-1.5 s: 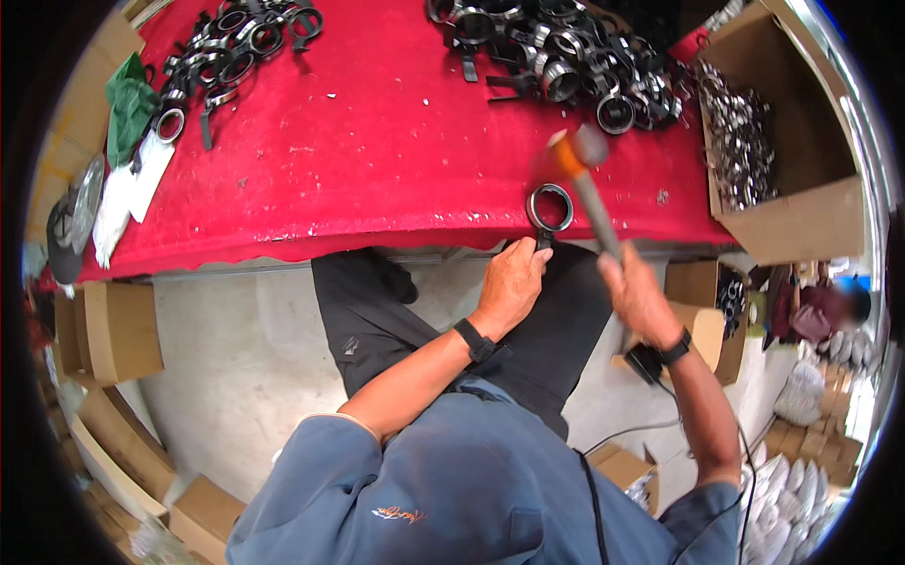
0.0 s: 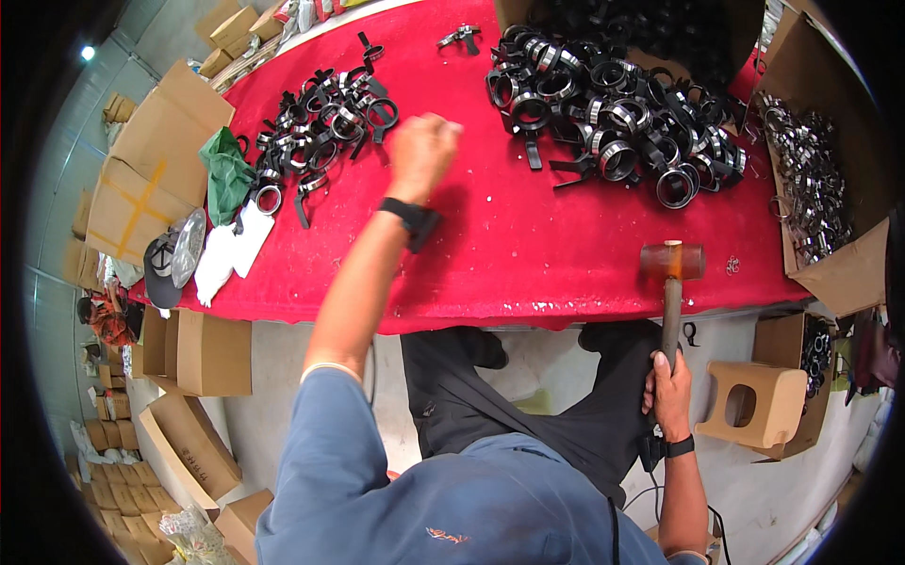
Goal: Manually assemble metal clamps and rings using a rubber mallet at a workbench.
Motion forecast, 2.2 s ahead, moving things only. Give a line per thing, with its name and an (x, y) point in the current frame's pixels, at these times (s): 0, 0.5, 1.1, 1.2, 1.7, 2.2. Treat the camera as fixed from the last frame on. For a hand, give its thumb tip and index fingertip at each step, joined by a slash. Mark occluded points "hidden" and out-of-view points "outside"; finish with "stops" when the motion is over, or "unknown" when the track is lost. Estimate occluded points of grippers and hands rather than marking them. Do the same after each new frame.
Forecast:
rubber mallet with amber head: (672, 299) (674, 299) (672, 297) (672, 301) (669, 345) (666, 324)
black clamp with metal ring: (529, 117) (517, 118) (578, 287) (588, 294) (618, 294) (613, 288)
left hand: (457, 125)/(444, 130) (513, 134)/(498, 129) (567, 315)/(549, 299) (580, 326)/(568, 320) (613, 323)/(616, 331) (617, 315)/(613, 325)
right hand: (659, 350)/(655, 362) (661, 351)/(657, 365) (658, 351)/(653, 360) (660, 358)/(651, 352) (652, 402)/(652, 393) (655, 387)/(664, 381)

